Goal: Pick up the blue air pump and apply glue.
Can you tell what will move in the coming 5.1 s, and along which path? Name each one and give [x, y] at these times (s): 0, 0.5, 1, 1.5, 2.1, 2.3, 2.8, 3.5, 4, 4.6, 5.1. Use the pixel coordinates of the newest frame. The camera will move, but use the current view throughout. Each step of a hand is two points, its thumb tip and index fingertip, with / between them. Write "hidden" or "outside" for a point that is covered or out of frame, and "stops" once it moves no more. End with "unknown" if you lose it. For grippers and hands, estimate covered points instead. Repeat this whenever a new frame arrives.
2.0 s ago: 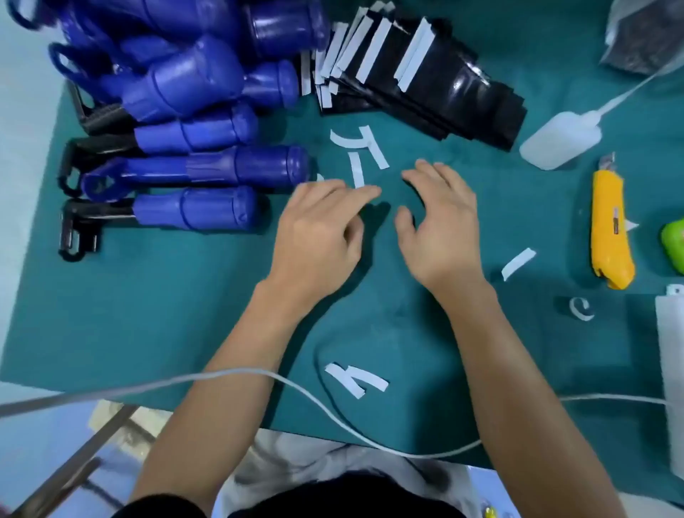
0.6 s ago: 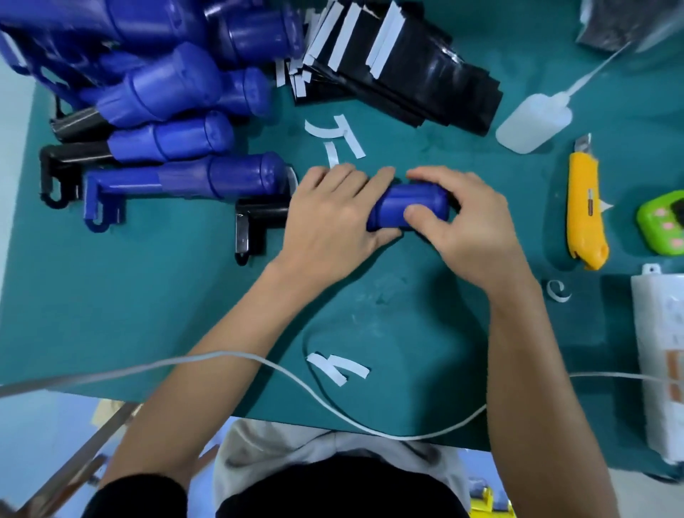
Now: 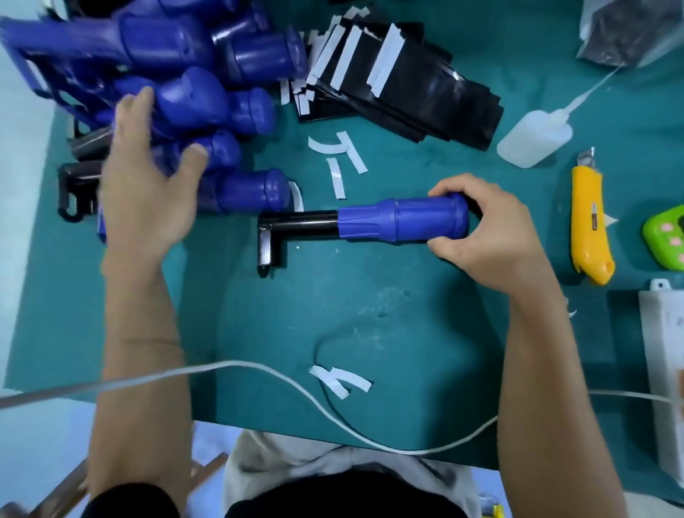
blue air pump with black handle: [372, 222] [376, 224] [390, 219] [409, 214] [414, 210] [418, 209] [412, 216] [415, 224] [411, 223] [411, 218] [418, 229]
white glue bottle: [537, 137] [537, 137] [537, 137] [537, 137] [537, 137] [535, 147] [564, 182] [568, 193] [621, 187] [587, 160] [611, 160]
left hand: [181, 142]/[122, 96] [387, 234]/[391, 177] [411, 235]/[389, 190] [390, 205]/[415, 179] [415, 227]/[406, 184] [417, 224]/[409, 185] [416, 221]/[408, 184] [418, 222]/[411, 178] [419, 224]/[410, 183] [420, 226]/[411, 180] [394, 219]/[397, 195]
right hand: [437, 241]/[434, 198] [424, 245]/[424, 199] [427, 237]/[427, 196] [448, 225]/[446, 183] [513, 168]/[572, 124] [528, 165]/[538, 152] [550, 195]/[570, 167] [572, 189]/[560, 179] [587, 191]/[573, 193] [537, 144]/[533, 166] [562, 149]/[551, 168]

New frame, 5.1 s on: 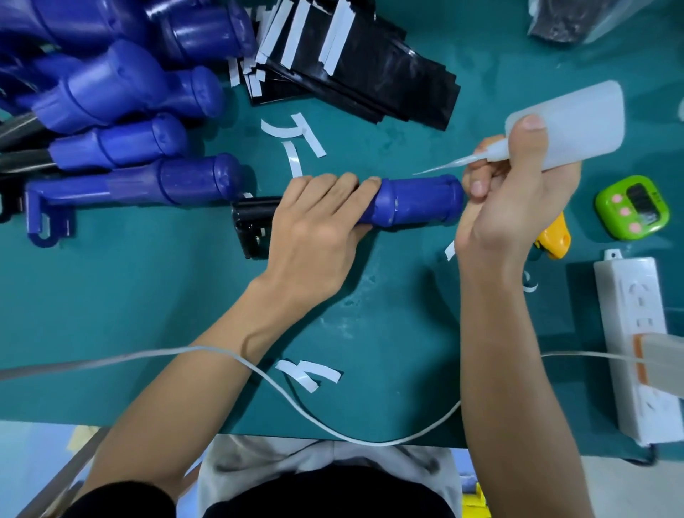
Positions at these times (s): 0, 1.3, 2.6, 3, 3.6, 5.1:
blue air pump with black handle: [374, 205] [388, 190] [544, 197] stops
white glue bottle: [562, 127] [476, 164] [665, 153] outside outside outside
left hand: [357, 202]/[359, 177] [365, 189]/[351, 152] [505, 172]/[557, 156] [540, 176]/[580, 162] [551, 187]/[593, 162] [546, 177]/[581, 166]
right hand: [517, 121]/[507, 141] [454, 171]/[462, 188] [621, 154]/[609, 180] [634, 158]/[625, 185] [640, 161]/[623, 191] [656, 151]/[638, 180]

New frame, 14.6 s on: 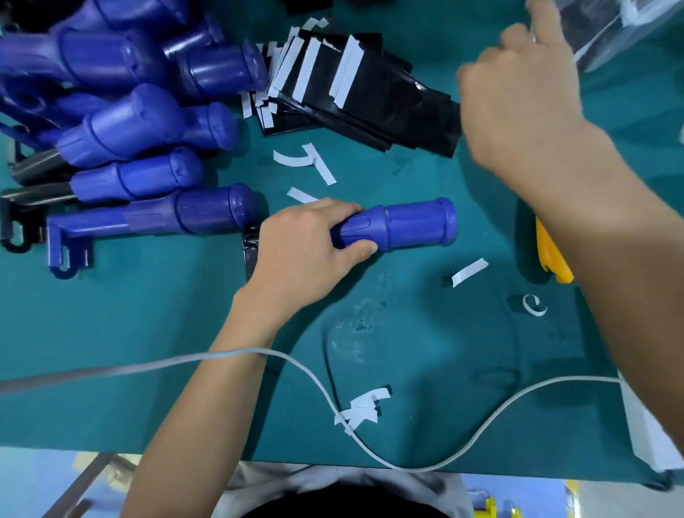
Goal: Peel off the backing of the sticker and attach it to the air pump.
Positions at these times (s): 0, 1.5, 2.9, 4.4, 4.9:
black ProTaper sticker: [398, 98] [396, 266] [414, 330] [427, 336] [412, 325]
left hand: [373, 239]/[364, 213] [374, 232]/[393, 229] [404, 253]/[398, 264] [399, 254]/[403, 262] [392, 243]/[392, 255]
right hand: [494, 100]/[488, 102] [407, 265]/[400, 259] [401, 270]/[413, 288] [401, 269]/[407, 287] [398, 269]/[404, 282]

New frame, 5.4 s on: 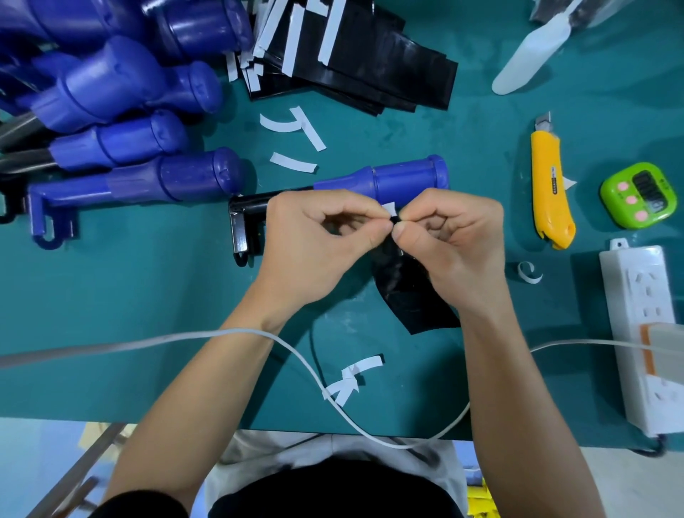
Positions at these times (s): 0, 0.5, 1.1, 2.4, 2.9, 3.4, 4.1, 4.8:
black ProTaper sticker: [408, 283] [392, 265] [394, 273] [414, 281] [410, 282] [406, 274] [402, 274] [413, 288]
left hand: [382, 221]/[386, 215] [375, 202]/[374, 198] [377, 210]/[380, 209] [393, 220]/[387, 214] [385, 221]/[381, 229] [388, 216]/[384, 217] [390, 217]/[391, 194] [375, 218]/[376, 219]
right hand: [394, 225]/[399, 236] [395, 213]/[407, 214] [394, 221]/[391, 216] [400, 223]/[396, 234] [396, 226]/[392, 233] [406, 219]/[402, 221] [405, 226]/[404, 231] [395, 227]/[396, 246]

